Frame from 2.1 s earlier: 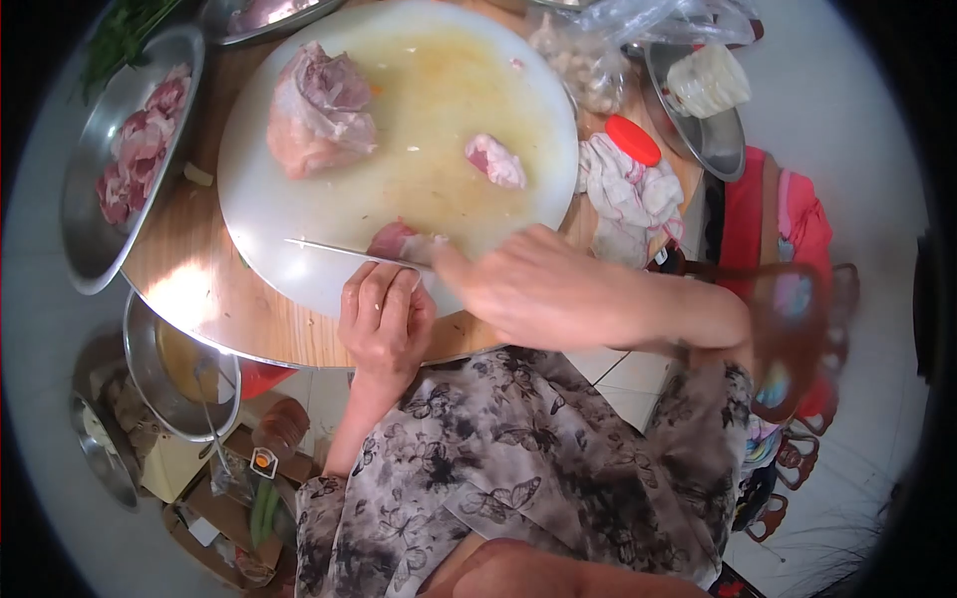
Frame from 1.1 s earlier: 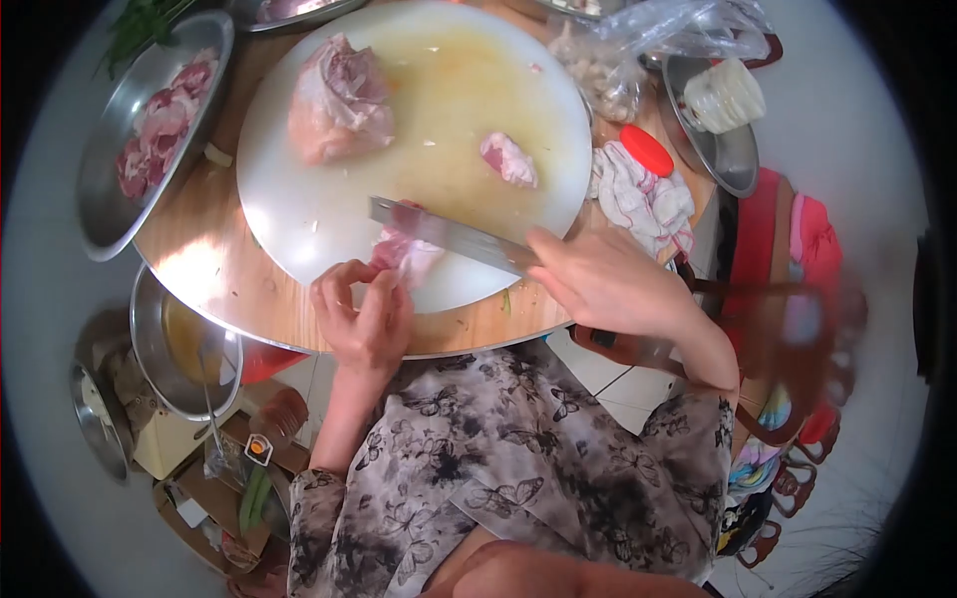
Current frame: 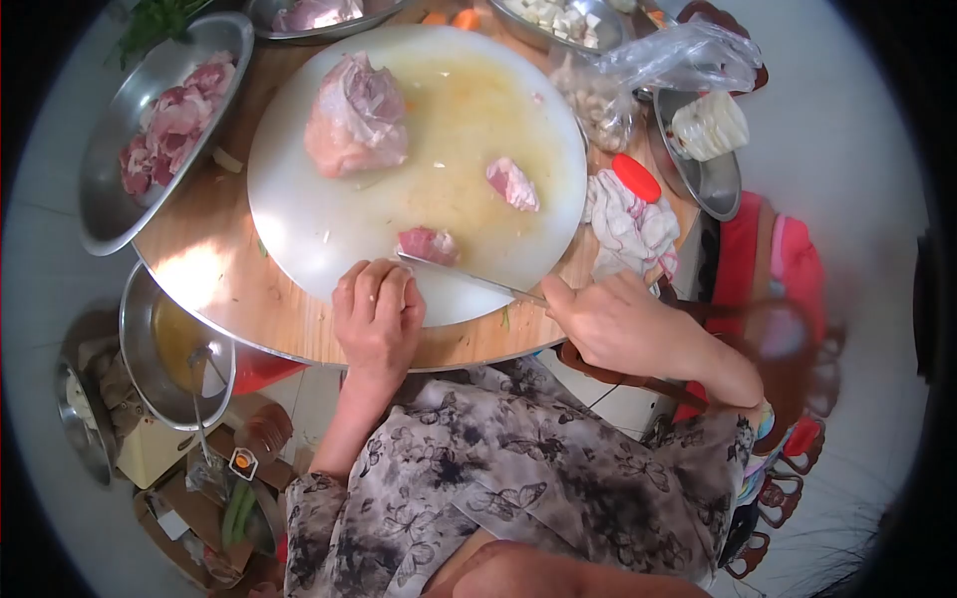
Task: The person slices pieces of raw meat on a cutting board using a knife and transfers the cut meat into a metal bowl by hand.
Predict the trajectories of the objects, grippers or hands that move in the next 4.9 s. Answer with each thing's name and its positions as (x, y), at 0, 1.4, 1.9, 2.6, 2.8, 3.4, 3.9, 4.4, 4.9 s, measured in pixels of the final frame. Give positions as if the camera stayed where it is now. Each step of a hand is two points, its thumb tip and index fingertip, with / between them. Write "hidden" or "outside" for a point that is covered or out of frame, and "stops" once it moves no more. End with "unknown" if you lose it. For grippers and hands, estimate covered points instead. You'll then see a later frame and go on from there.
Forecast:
cleaver with red handle: (490, 284) (466, 277) (596, 208) (595, 218) (594, 219) (591, 220) (592, 219) (589, 216) (510, 198)
large chunk of raw meat with skin: (356, 118) (356, 118) (356, 118) (356, 118) (356, 118) (352, 92) (377, 47) (421, 163) (430, 163)
small fatty piece of raw meat: (513, 184) (513, 184) (513, 184) (161, 55) hidden hidden hidden hidden hidden
small red piece of raw meat: (426, 245) (426, 245) (452, 210) hidden hidden hidden hidden hidden hidden
small thin slice of raw meat: (395, 269) (340, 316) hidden hidden hidden hidden hidden hidden hidden
left hand: (404, 283)/(406, 270) (312, 312)/(311, 293) (437, 228)/(448, 203) (278, 55)/(267, 2) unknown
right hand: (571, 323)/(564, 295) (554, 312)/(550, 285) (610, 245)/(600, 242) (605, 262)/(606, 255) (604, 265)/(609, 253) (600, 268)/(618, 247) (600, 270)/(618, 249) (599, 268)/(618, 249) (561, 261)/(571, 234)

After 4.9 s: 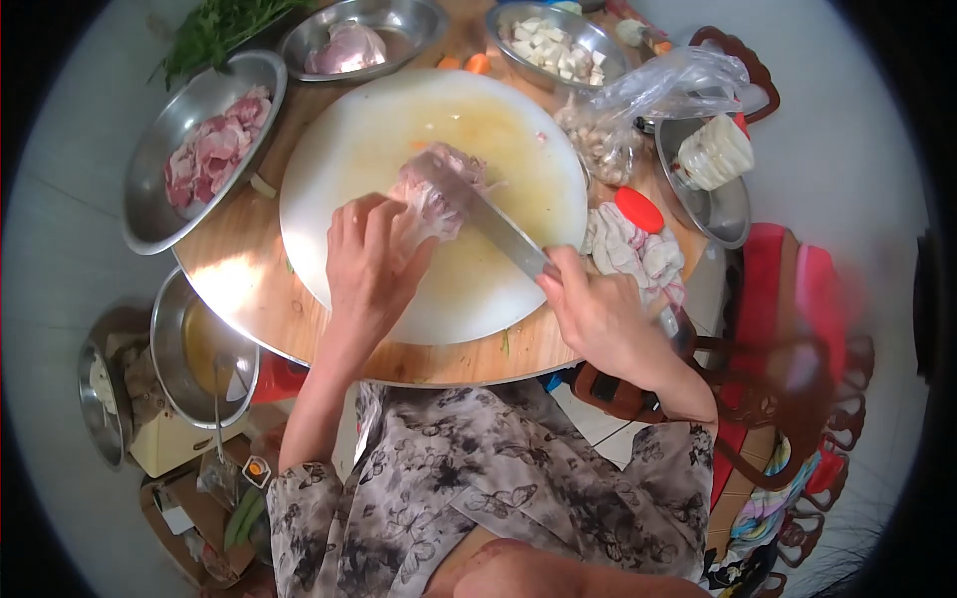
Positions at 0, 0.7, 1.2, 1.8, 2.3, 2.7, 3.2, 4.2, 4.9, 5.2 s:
cleaver with red handle: (496, 227) (528, 231) (514, 238) (522, 238) (521, 233) (506, 221) (476, 222) (478, 194) (440, 180) (497, 169)
large chunk of raw meat with skin: (434, 197) (383, 241) (356, 260) (397, 233) (420, 229) (433, 222) (435, 212) (450, 218) (426, 229) (427, 216)
left hand: (420, 244)/(401, 202) (364, 277)/(355, 250) (353, 281)/(328, 239) (386, 223)/(338, 187) (395, 225)/(353, 189) (415, 221)/(402, 194) (424, 235)/(419, 207) (421, 223)/(420, 185) (407, 246)/(412, 210) (410, 250)/(412, 221)
right hand: (544, 284)/(553, 259) (560, 281)/(570, 261) (548, 288)/(557, 269) (547, 287)/(563, 272) (547, 285)/(564, 273) (545, 279)/(559, 265) (563, 292)/(549, 254) (539, 229)/(547, 211) (475, 197)/(488, 190) (557, 223)/(564, 202)

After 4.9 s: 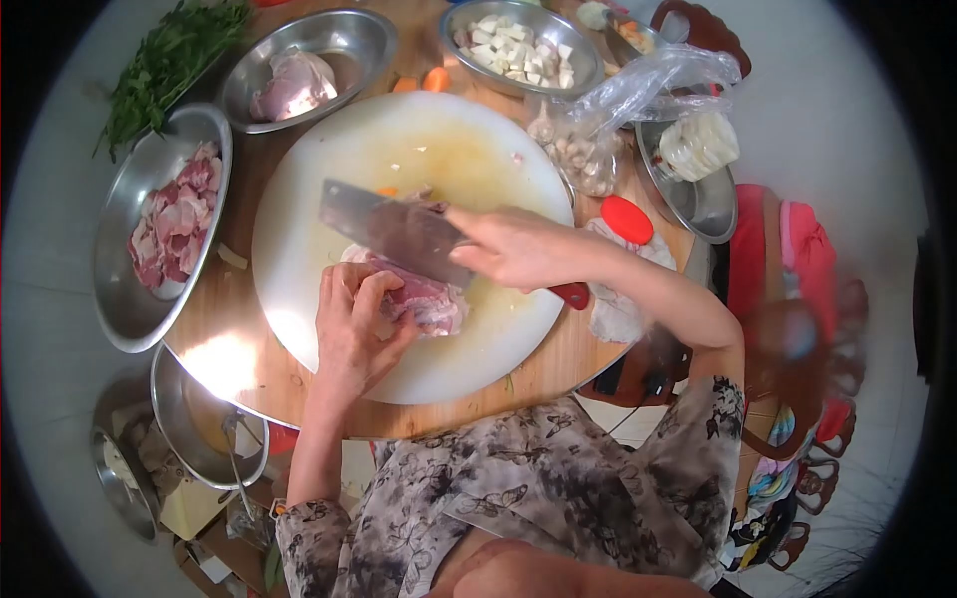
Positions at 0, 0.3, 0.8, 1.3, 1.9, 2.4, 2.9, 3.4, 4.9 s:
cleaver with red handle: (419, 242) (480, 225) (421, 279) (323, 238) (442, 281) (375, 253) (360, 238) (424, 289) (325, 230)
large chunk of raw meat with skin: (411, 287) (413, 276) (401, 273) (398, 300) (404, 294) (398, 312) (402, 312) (408, 305) (394, 330)
lean chunk of raw meat with skin flap: hidden (418, 245) (411, 223) stops
left hand: (396, 314)/(395, 282) (401, 319)/(398, 296) (393, 326)/(378, 288) (405, 353)/(390, 311) (387, 322)/(369, 292) (387, 298)/(376, 279) (389, 301)/(385, 282) (386, 304)/(382, 288) (374, 295)/(365, 276)
right hand: (461, 259)/(472, 243) (551, 277)/(556, 252) (524, 318)/(499, 291) (386, 270)/(384, 245) (536, 322)/(519, 300) (431, 283)/(435, 270) (413, 274)/(412, 257) (501, 335)/(491, 310) (390, 270)/(382, 246)

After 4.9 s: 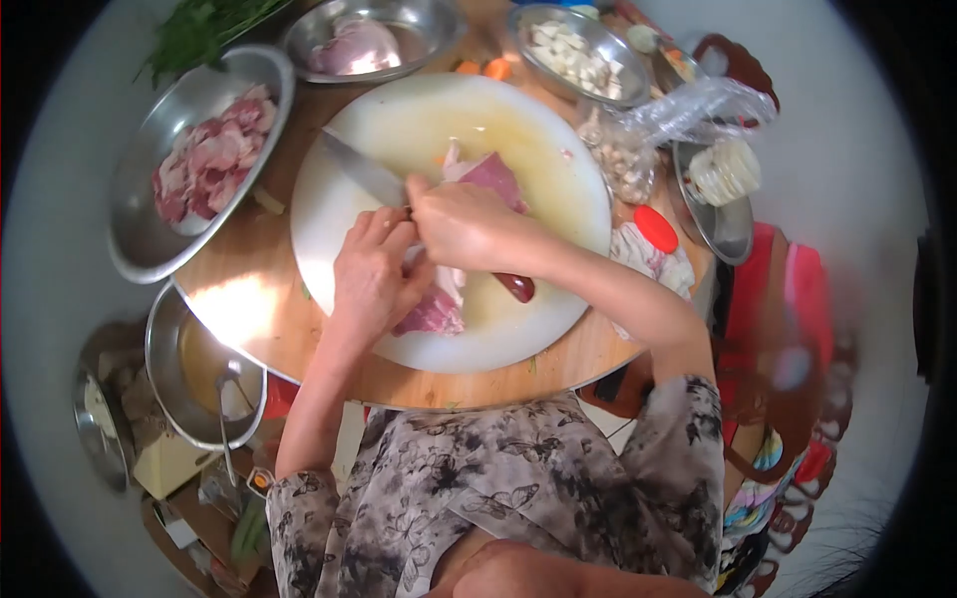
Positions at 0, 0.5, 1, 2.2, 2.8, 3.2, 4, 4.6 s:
cleaver with red handle: (381, 182) (427, 221) (446, 146) (529, 274) (479, 278) (497, 287) (555, 204) (539, 281)
large chunk of raw meat with skin: (434, 292) (438, 293) (436, 298) (437, 284) (430, 287) (413, 276) (417, 302) (428, 296)
lean chunk of raw meat with skin flap: (486, 182) (486, 182) (480, 224) (486, 197) (484, 201) (484, 201) (498, 203) (492, 198)
left hand: (419, 254)/(415, 234) (416, 255)/(412, 246) (418, 295)/(406, 276) (439, 333)/(452, 319) (458, 324)/(465, 305) (464, 308)/(464, 282) (362, 354)/(400, 298) (382, 327)/(423, 281)
right hand: (440, 232)/(434, 208) (474, 260)/(483, 240) (478, 186)/(491, 171) (575, 310)/(587, 294) (553, 330)/(541, 298) (566, 336)/(556, 308) (592, 262)/(604, 246) (602, 331)/(600, 314)

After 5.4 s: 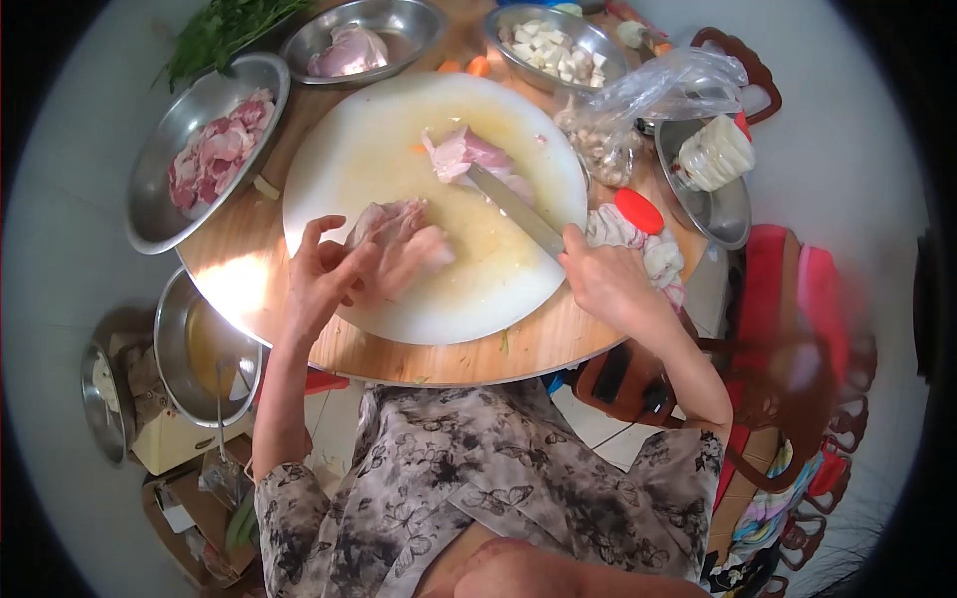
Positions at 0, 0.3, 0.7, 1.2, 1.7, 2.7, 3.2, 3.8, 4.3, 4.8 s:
cleaver with red handle: (523, 218) (518, 216) (516, 217) (446, 242) (361, 229) (459, 215) (338, 235) (561, 242) (524, 177) (540, 188)
large chunk of raw meat with skin: (395, 247) (403, 238) (394, 264) (392, 244) (386, 242) (384, 251) (380, 263) (394, 257) (399, 273) (403, 280)
thick strip of raw meat: hidden hidden hidden hidden hidden (389, 199) (391, 224) stops
left hand: (367, 242)/(350, 229) (395, 232)/(379, 209) (392, 235)/(385, 189) (408, 268)/(407, 243) (406, 280)/(413, 253) (405, 304)/(400, 292) (415, 314)/(412, 299) (406, 284)/(404, 286) (406, 287)/(407, 287) (419, 296)/(417, 300)
right hand: (563, 260)/(575, 247) (568, 261)/(571, 250) (569, 265)/(571, 254) (533, 270)/(520, 250) (446, 244)/(432, 224) (549, 238)/(540, 224) (405, 241)/(396, 221) (627, 254)/(616, 238) (602, 231)/(598, 207) (612, 384)/(634, 397)

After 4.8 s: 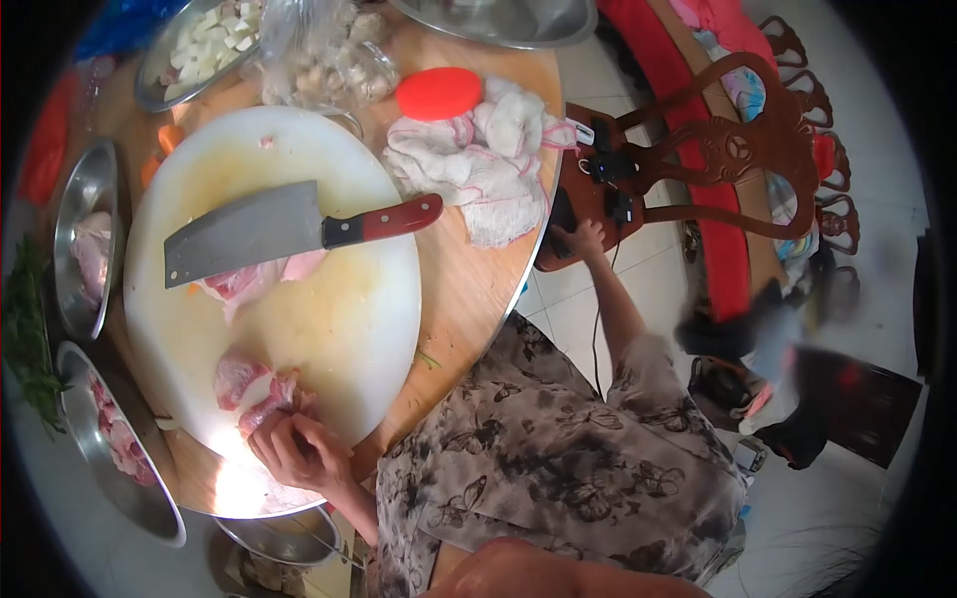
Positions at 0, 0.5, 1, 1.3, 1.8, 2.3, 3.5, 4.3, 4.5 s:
cleaver with red handle: (277, 229) (277, 229) (277, 229) (277, 229) (277, 229) (245, 241) (228, 382) (207, 406) (183, 402)
large chunk of raw meat with skin: (275, 411) (273, 409) (272, 406) (271, 408) (278, 402) (284, 429) stops
thick strip of raw meat: (238, 378) (238, 378) (238, 378) (238, 378) (238, 378) (238, 378) (206, 380) stops
left hand: (293, 418)/(295, 421) (297, 419)/(297, 423) (291, 414)/(292, 415) (292, 415)/(291, 414) (299, 406)/(295, 410) (270, 442)/(247, 433) (214, 399)/(198, 401) (215, 408)/(200, 407) (216, 409)/(198, 406)
right hand: (551, 232)/(583, 224) (543, 232)/(576, 219) (563, 200)/(541, 176) (541, 218)/(541, 194) (619, 115)/(631, 103) (355, 245)/(319, 203) (269, 361)/(255, 349) (280, 365)/(252, 365) (239, 365)/(217, 362)

